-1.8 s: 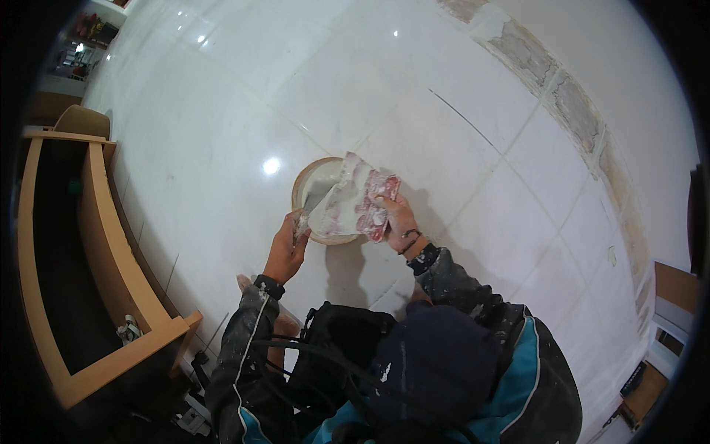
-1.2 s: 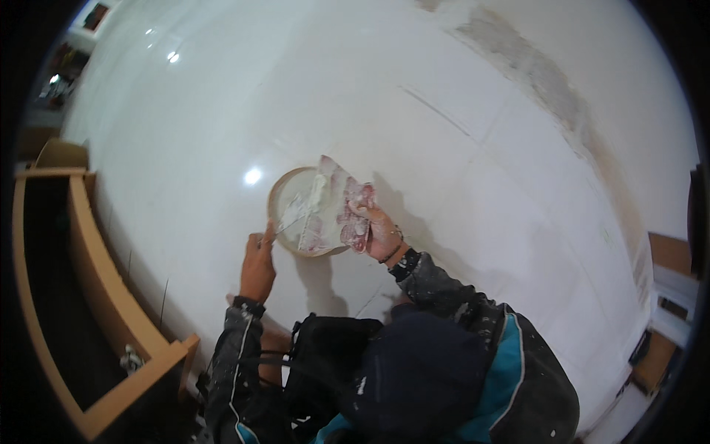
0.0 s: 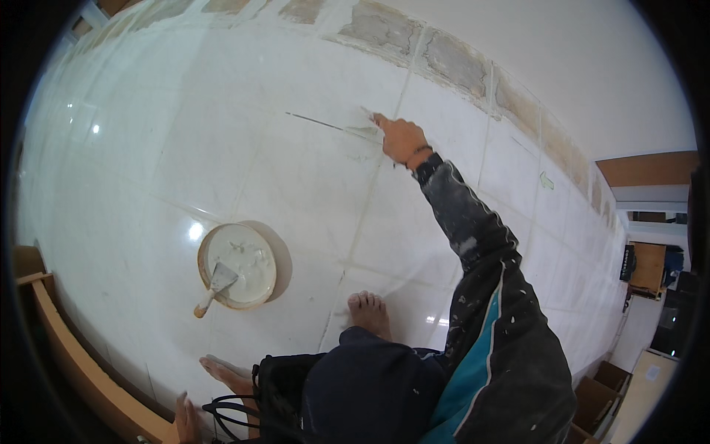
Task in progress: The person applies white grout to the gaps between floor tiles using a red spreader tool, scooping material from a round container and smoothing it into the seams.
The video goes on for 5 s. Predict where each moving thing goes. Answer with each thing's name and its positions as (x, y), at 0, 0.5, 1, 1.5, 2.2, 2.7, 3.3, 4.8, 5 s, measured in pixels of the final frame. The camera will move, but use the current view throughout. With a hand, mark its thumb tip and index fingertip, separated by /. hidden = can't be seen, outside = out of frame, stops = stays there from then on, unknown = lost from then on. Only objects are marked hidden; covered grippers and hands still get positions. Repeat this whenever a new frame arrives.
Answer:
red grout spreader: (371, 127) (314, 128) (320, 128) (301, 118) (287, 108) (392, 146) (410, 165) (290, 109) (309, 116)
left hand: (184, 399)/(187, 392) (354, 300)/(357, 304) (357, 299)/(360, 305) (347, 306)/(350, 311) (222, 424)/(221, 421) (216, 431)/(211, 422) (207, 431)/(192, 422) (239, 433)/(226, 423) (247, 432)/(235, 421)
right hand: (390, 138)/(376, 118) (298, 147)/(296, 137) (299, 147)/(300, 140) (285, 139)/(284, 127) (305, 100)/(286, 101) (412, 143)/(393, 146) (425, 175)/(407, 168) (292, 108)/(289, 103) (313, 106)/(310, 103)

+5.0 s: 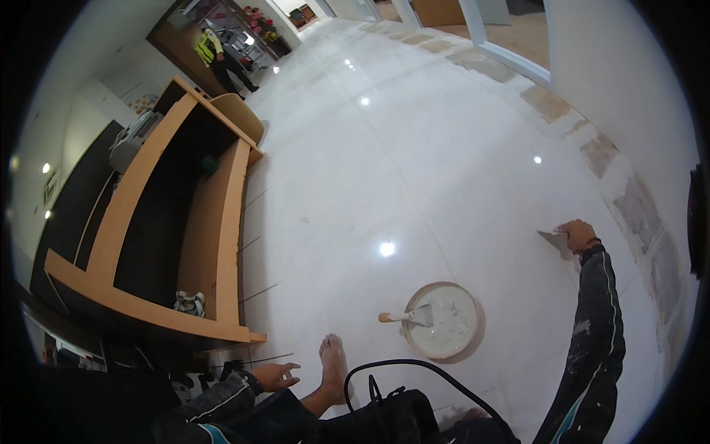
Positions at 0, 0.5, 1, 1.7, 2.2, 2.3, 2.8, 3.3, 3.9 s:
red grout spreader: (556, 240) (546, 254) (552, 310) (514, 326) (495, 335) (499, 339) (506, 339) (503, 332) (503, 323)
left hand: (298, 381)/(298, 368) (278, 362)/(279, 348) (270, 348)/(274, 340) (287, 338)/(290, 327) (331, 282)/(338, 271) (354, 269)/(359, 259) (412, 274)/(427, 266) (400, 256)/(410, 251) (406, 281)/(426, 273)
right hand: (564, 234)/(562, 230) (563, 251)/(549, 247) (566, 320)/(558, 310) (512, 337)/(511, 337) (499, 354)/(499, 346) (503, 359)/(504, 346) (509, 361)/(508, 347) (510, 352)/(505, 334) (493, 338)/(495, 327)

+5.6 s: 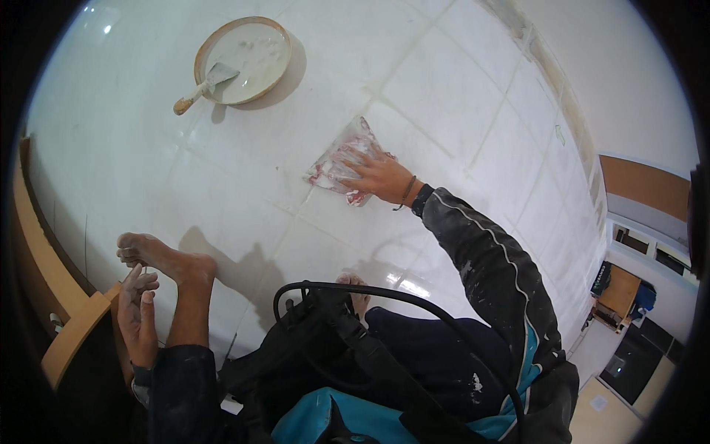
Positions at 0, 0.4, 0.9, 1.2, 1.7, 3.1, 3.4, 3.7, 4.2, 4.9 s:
red grout spreader: (347, 162) (371, 135) (320, 212) (333, 191) (343, 169) (336, 205) (372, 137) (366, 136) (383, 159) (335, 215)
left hand: (145, 294)/(140, 265) (143, 292)/(138, 263) (139, 296)/(132, 266) (136, 298)/(130, 269) (126, 292)/(120, 264) (122, 289)/(118, 261) (127, 284)/(122, 260) (124, 291)/(121, 266) stops
right hand: (361, 185)/(339, 180) (385, 157)/(365, 134) (324, 228)/(309, 212) (339, 214)/(320, 202) (360, 189)/(339, 183) (347, 214)/(326, 203) (391, 155)/(367, 148) (390, 151)/(362, 147) (411, 168)/(381, 158) (343, 231)/(325, 214)

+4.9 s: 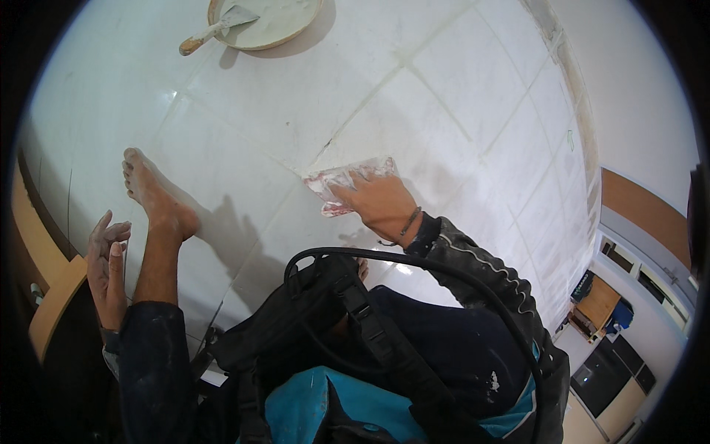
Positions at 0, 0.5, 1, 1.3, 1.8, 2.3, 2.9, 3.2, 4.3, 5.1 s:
red grout spreader: (347, 182) (347, 154) (368, 161) (344, 117) (362, 198) (354, 168) (348, 120) (318, 190) (339, 136) (353, 143)
round tan grout container: (265, 13) (265, 13) (265, 13) (265, 13) (265, 13) (265, 13) (265, 13) (265, 13) (265, 13) outside
left hand: (112, 244)/(110, 213) (109, 248)/(105, 218) (112, 249)/(107, 219) (111, 249)/(106, 218) (110, 251)/(106, 220) (109, 250)/(104, 220) (111, 252)/(107, 220) (111, 252)/(108, 221) (150, 219)/(155, 199) outside
right hand: (353, 199)/(337, 180) (363, 184)/(341, 173) (386, 178)/(360, 162) (365, 149)/(351, 125) (376, 212)/(354, 201) (374, 187)/(349, 178) (374, 150)/(353, 121) (332, 208)/(313, 184) (355, 142)/(347, 132) (357, 153)/(354, 149)

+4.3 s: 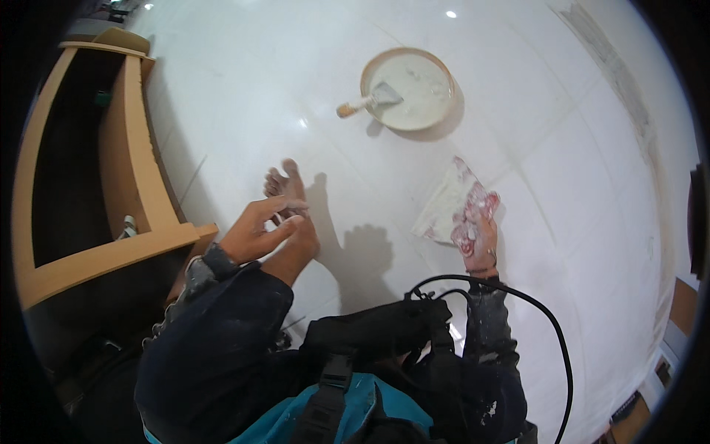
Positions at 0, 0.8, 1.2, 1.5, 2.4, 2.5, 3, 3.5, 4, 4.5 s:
red grout spreader: (456, 206) (466, 216) (474, 201) (484, 196) (472, 207) (471, 213) (474, 226) (485, 200) (463, 158) (478, 155)
putty knife with wooden handle: (369, 100) (369, 100) (369, 100) (369, 100) (369, 100) (369, 100) (369, 100) (369, 100) (434, 106) (448, 104)
round tan grout container: (407, 89) (357, 32) (412, 16) (422, 23) (458, 54) (464, 67) (468, 92) (446, 116) stops
left hand: (292, 222)/(300, 209) (320, 32)/(316, 25) (409, 38)/(406, 36) (454, 70)/(454, 66) (427, 67)/(433, 62) (422, 68)/(429, 62) (432, 72)/(436, 80) (402, 85)/(406, 87) (388, 109)/(388, 110) (408, 111)/(401, 122)
right hand: (468, 215)/(463, 204) (467, 224)/(466, 221) (469, 212)/(461, 218) (470, 206)/(466, 211) (466, 217)/(467, 214) (467, 220)/(469, 218) (462, 231)/(472, 233) (475, 218)/(481, 215) (461, 171)/(464, 170) (471, 172)/(481, 166)

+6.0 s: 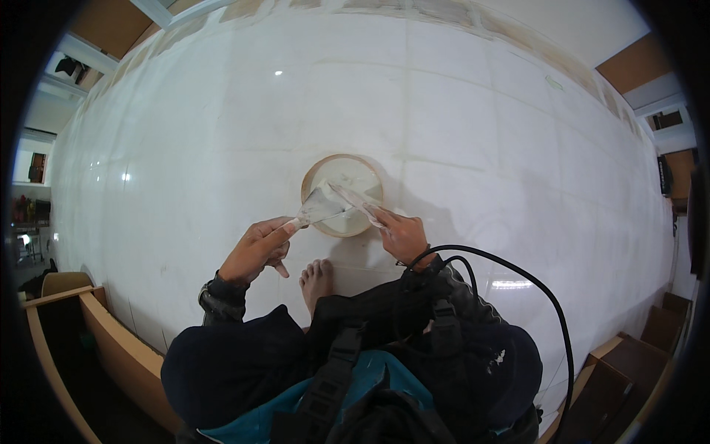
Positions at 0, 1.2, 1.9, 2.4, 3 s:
red grout spreader: (359, 203) (364, 213) (393, 205) (391, 206) (364, 192)
putty knife with wooden handle: (307, 214) (291, 230) (282, 232) (303, 219) (268, 242)
left hand: (292, 225)/(305, 228) (300, 234)/(314, 237) (313, 218)/(315, 227) (325, 201)/(319, 195) (286, 232)/(288, 224)
right hand: (383, 227)/(372, 208) (385, 234)/(373, 215) (413, 210)/(415, 188) stops

